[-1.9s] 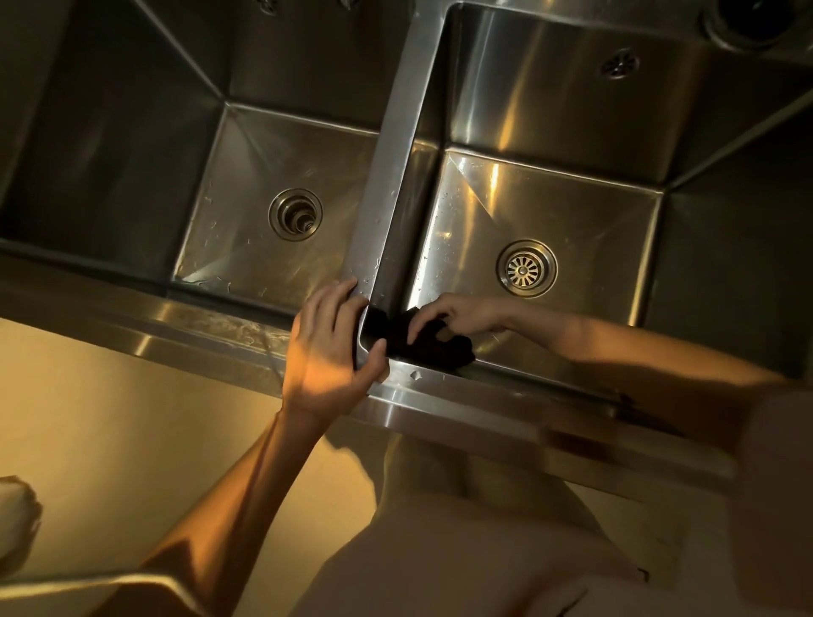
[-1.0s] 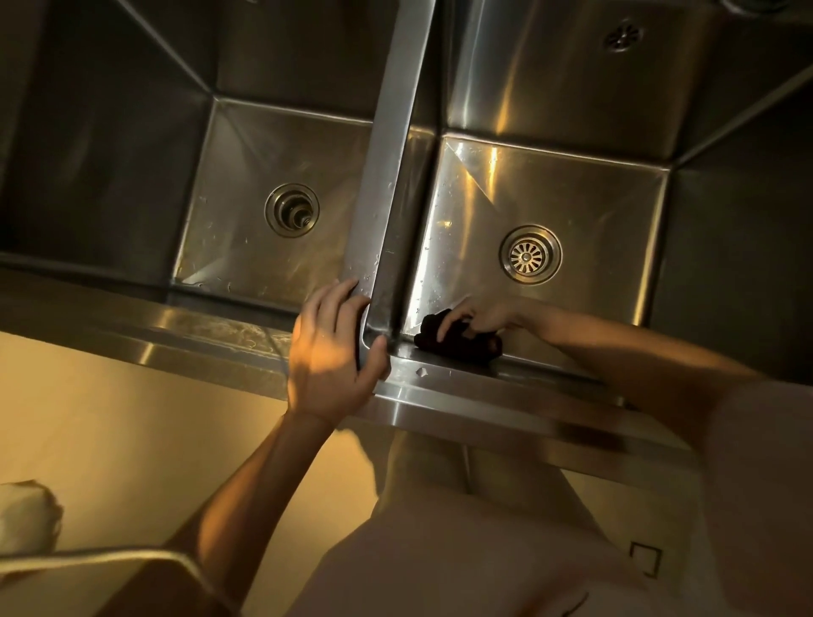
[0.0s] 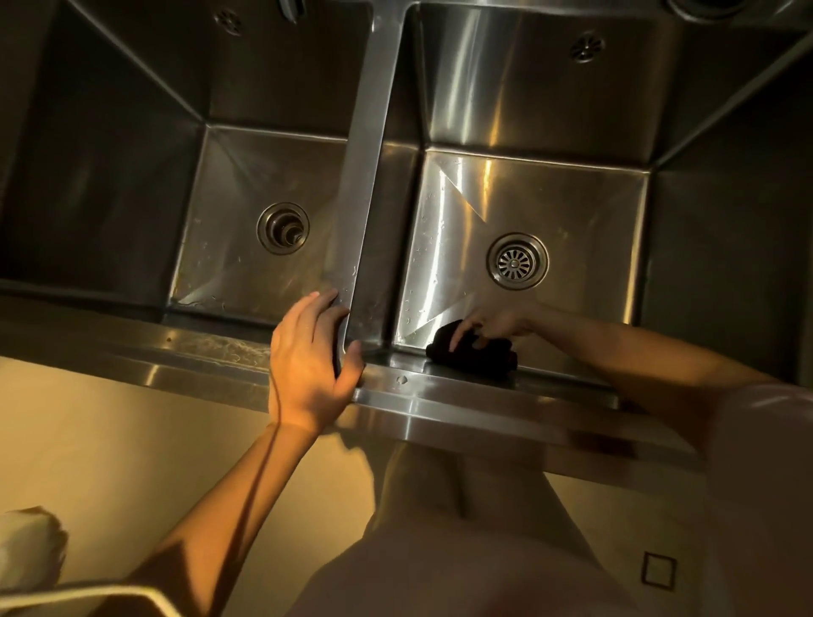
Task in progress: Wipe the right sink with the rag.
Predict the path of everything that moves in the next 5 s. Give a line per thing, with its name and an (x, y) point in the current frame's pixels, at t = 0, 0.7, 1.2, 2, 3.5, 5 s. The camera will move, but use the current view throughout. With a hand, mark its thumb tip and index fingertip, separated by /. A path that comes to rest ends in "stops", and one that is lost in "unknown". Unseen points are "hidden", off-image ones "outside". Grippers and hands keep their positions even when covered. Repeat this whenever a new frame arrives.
dark brown rag: (471, 351) (513, 363) (521, 361) (529, 361) (586, 373) (671, 389)
left hand: (357, 339)/(343, 310) (434, 344)/(424, 326) (469, 353)/(463, 337) (468, 353)/(462, 341) (469, 356)/(464, 340) (510, 362)/(505, 346)
right hand: (481, 345)/(454, 352) (525, 356)/(494, 361) (533, 354)/(506, 358) (540, 355)/(515, 360) (598, 365)/(571, 376) (701, 383)/(672, 394)

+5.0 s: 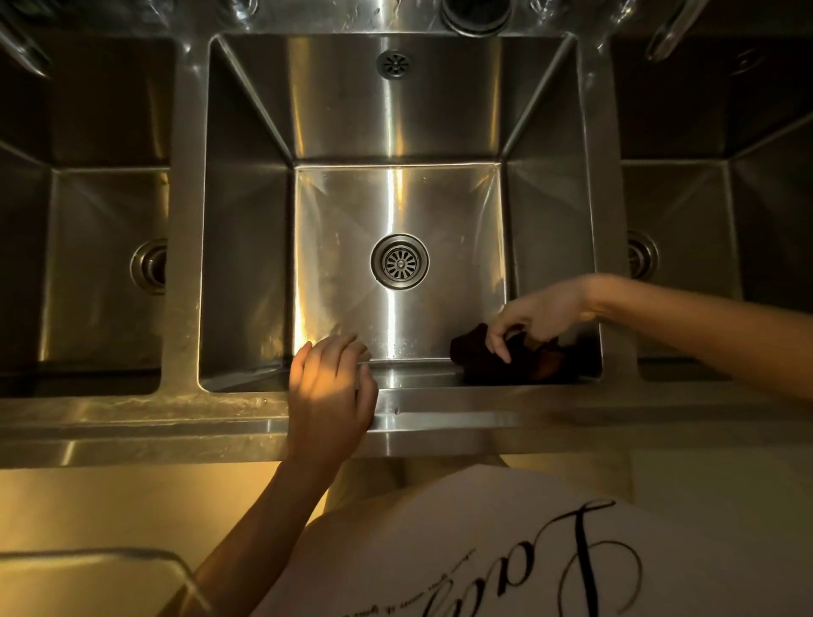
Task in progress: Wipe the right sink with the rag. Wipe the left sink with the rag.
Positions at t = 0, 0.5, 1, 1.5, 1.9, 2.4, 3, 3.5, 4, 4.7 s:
dark brown rag: (511, 357) (479, 350) (530, 356) (541, 359) (503, 332) (389, 250) (457, 207) (481, 180) (495, 171) (548, 88)
left hand: (361, 363)/(360, 348) (365, 368)/(365, 354) (359, 365)/(361, 355) (367, 364)/(362, 356) (336, 300)/(335, 292) (255, 177)/(266, 168) (286, 187)/(301, 178) (289, 178)/(307, 167) (288, 160)/(297, 160) (282, 160)/(294, 161)
right hand: (534, 347)/(510, 362) (477, 339)/(466, 356) (507, 340)/(492, 358) (578, 352)/(547, 366) (537, 329)/(518, 312) (403, 270)/(429, 224) (456, 227)/(488, 224) (473, 191)/(497, 201) (487, 171)/(503, 186) (522, 108)/(555, 122)

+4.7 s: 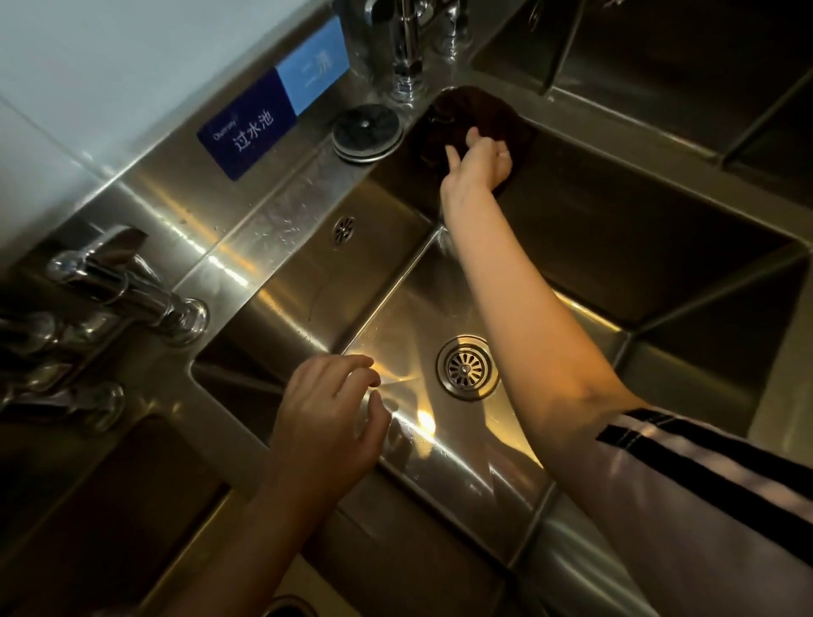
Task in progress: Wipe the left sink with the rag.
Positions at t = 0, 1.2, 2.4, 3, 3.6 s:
dark brown rag: (470, 132) (478, 189) (493, 226) (524, 203) (537, 235)
left hand: (376, 394)/(376, 384) (381, 401)/(383, 390) (377, 396)/(384, 364) (376, 395)/(383, 379) (371, 394)/(379, 380)
right hand: (469, 160)/(494, 147) (477, 200)/(495, 193) (503, 246)/(515, 231) (528, 226)/(545, 210) (542, 254)/(556, 240)

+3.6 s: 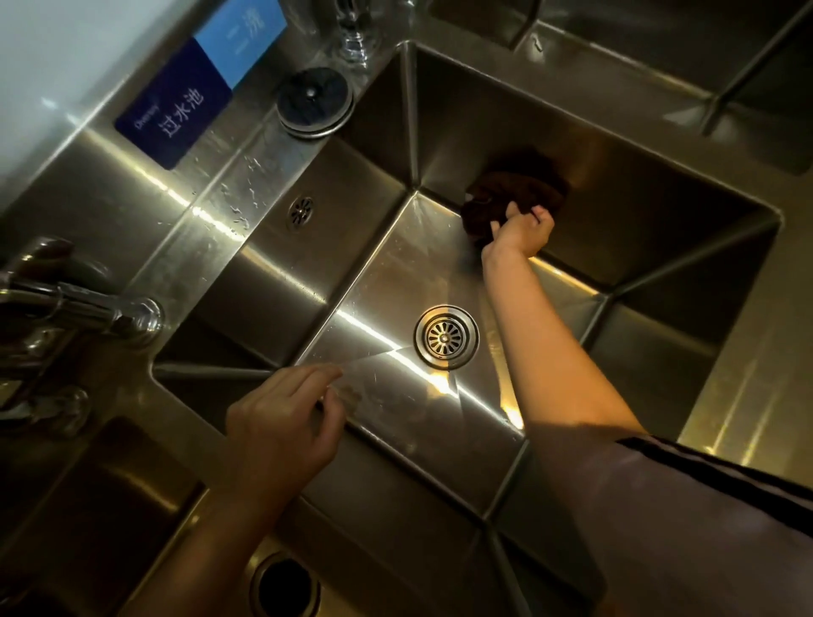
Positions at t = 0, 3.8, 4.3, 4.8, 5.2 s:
dark brown rag: (508, 204) hidden (573, 277) (548, 290) (508, 268)
left hand: (330, 387)/(340, 370) (376, 440)/(378, 431) (370, 434)/(372, 426) (372, 431)/(371, 420) (372, 434)/(373, 419)

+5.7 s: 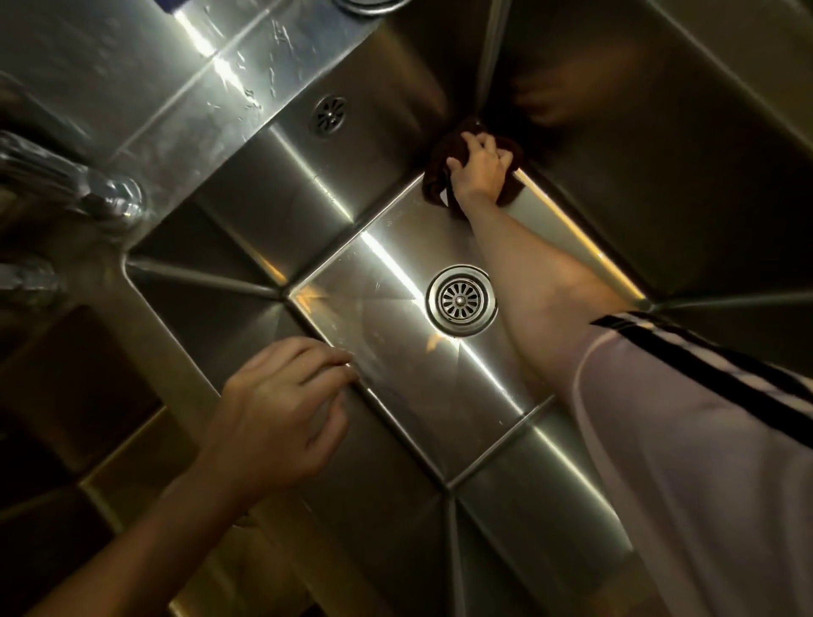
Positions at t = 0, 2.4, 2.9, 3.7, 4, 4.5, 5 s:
dark brown rag: (470, 169) hidden hidden (506, 232) (425, 233) (439, 342) (501, 585)
left hand: (343, 396)/(352, 382) (336, 398)/(353, 385) (340, 401)/(352, 390) (343, 401)/(353, 386) (340, 403)/(348, 385) (339, 411)/(338, 379) (342, 535)/(329, 470)

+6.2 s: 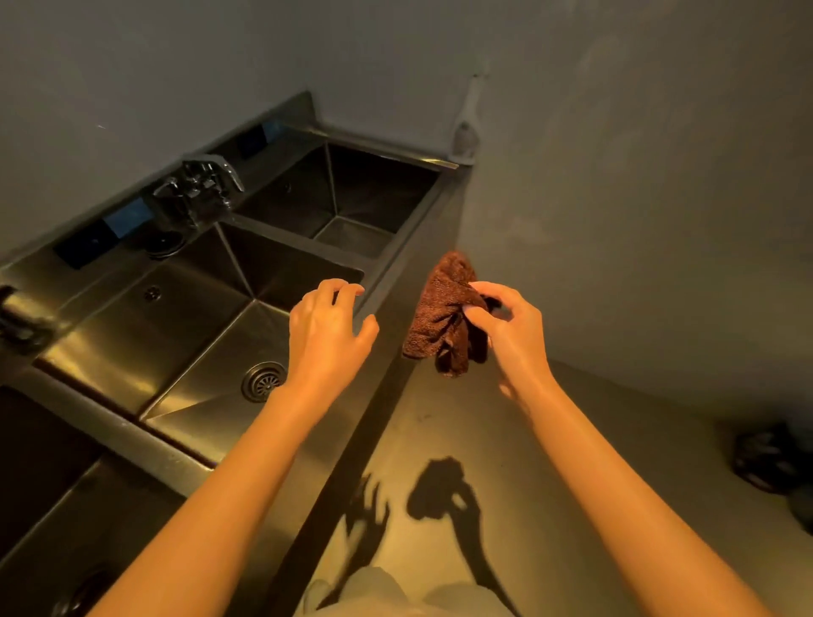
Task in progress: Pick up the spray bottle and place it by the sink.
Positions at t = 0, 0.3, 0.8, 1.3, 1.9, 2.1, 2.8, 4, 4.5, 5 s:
dark brown rag: (447, 313) (543, 321) (572, 281) (530, 175) (542, 137) (545, 124) (519, 127) (511, 132) (497, 138) (470, 169)
white spray bottle: (467, 125) (467, 125) (467, 125) (467, 125) (467, 125) (467, 125) (467, 125) (469, 119) (446, 129) (416, 180)
left hand: (368, 315)/(357, 288) (446, 315)/(430, 286) (478, 272)/(464, 243) (455, 185)/(447, 168) (485, 143)/(478, 130) (494, 133)/(485, 120) (483, 130)/(458, 109) (475, 112)/(460, 96) (459, 120)/(441, 101) (437, 169)/(412, 153)
right hand: (465, 306)/(467, 284) (559, 315)/(567, 294) (588, 275)/(599, 254) (543, 172)/(551, 152) (552, 135)/(557, 118) (553, 121)/(557, 106) (527, 128)/(528, 113) (519, 133)/(520, 118) (504, 138)/(504, 122) (473, 170)/(471, 151)

